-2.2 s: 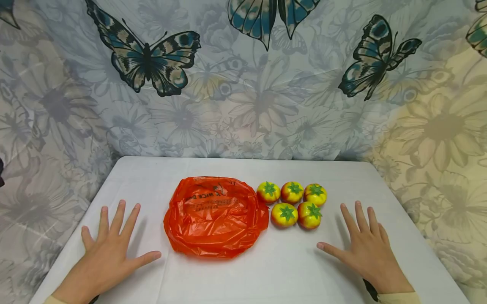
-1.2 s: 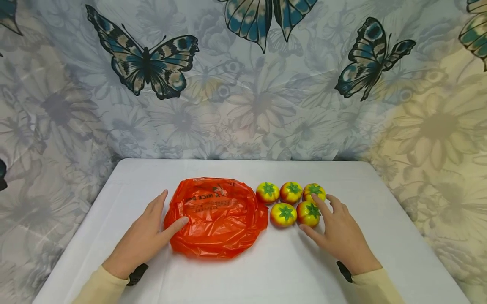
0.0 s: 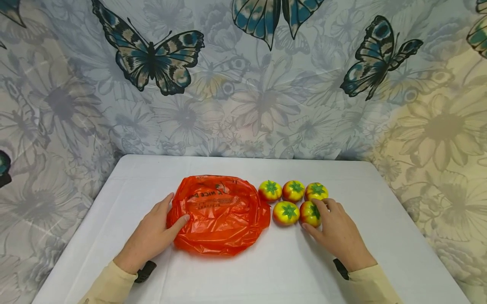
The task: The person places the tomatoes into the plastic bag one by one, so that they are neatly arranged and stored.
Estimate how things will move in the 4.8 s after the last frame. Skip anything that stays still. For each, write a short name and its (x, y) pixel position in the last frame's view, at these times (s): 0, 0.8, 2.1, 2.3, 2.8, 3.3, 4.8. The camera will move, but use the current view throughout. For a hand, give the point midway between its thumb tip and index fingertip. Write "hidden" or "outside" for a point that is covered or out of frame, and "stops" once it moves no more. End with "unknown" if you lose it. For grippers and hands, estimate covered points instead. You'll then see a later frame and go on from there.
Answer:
yellow-red tomato: (310, 214) (303, 203) (212, 192) (206, 193) (198, 195) (197, 197) (197, 199)
right hand: (316, 214) (309, 201) (214, 193) (209, 193) (200, 194) (199, 196) (285, 209)

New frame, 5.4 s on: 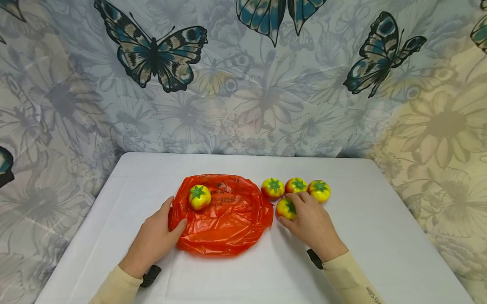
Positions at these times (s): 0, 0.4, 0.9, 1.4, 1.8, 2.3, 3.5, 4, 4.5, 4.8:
yellow-red tomato: (288, 209) (287, 209) (287, 209) (286, 207) (274, 198) (254, 191) (225, 192) (221, 192) stops
right hand: (290, 208) (292, 209) (291, 209) (290, 207) (278, 200) (257, 193) (227, 192) (224, 191) stops

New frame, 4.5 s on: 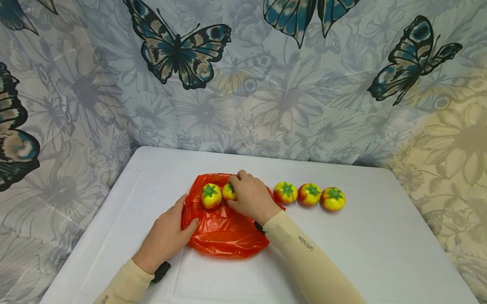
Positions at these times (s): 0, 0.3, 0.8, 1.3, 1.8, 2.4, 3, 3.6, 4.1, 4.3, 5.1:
yellow-red tomato: (333, 199) (333, 199) (333, 199) (333, 199) (333, 199) (333, 199) (335, 197) (335, 197) (336, 197) (339, 195) (324, 194)
right hand: (236, 193) (236, 195) (238, 194) (285, 190) (325, 190) (334, 193) (337, 195) (337, 196) (339, 195) (340, 193) (325, 191)

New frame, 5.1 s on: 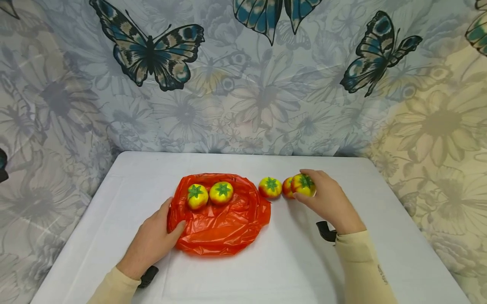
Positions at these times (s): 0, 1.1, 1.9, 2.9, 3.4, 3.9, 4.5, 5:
yellow-red tomato: (304, 186) (213, 209) (198, 220) (196, 223) stops
right hand: (305, 183) (213, 209) (198, 220) (197, 225) (198, 222) (246, 196) (290, 182) (294, 183)

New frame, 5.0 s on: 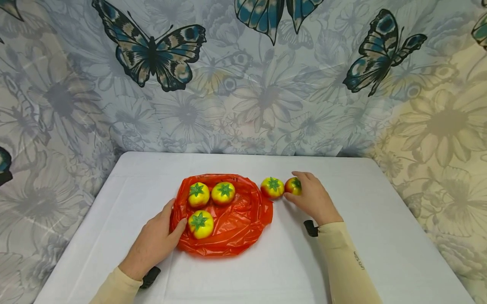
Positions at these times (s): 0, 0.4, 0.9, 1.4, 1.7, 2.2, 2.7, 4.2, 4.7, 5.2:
yellow-red tomato: (294, 187) (295, 187) (295, 187) (298, 183) (292, 183) (274, 188) (245, 201) (225, 223) stops
right hand: (296, 184) (297, 185) (298, 185) (301, 181) (295, 180) (274, 186) (243, 200) (223, 225) stops

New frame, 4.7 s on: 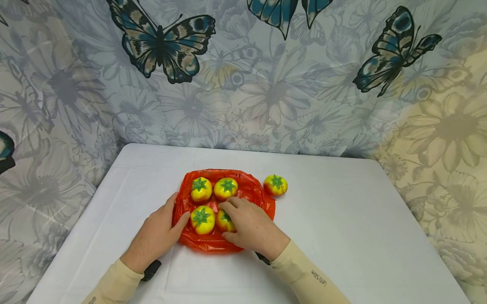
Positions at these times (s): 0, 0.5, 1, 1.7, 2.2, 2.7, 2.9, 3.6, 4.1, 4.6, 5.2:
yellow-red tomato: (275, 186) (275, 186) (275, 186) (275, 186) (275, 186) (276, 186) (276, 186) (278, 185) (278, 182) (271, 183) (258, 191)
right hand: (227, 222) (227, 223) (227, 224) (252, 193) (274, 179) (276, 182) (276, 183) (278, 182) (278, 179) (270, 181) (255, 190)

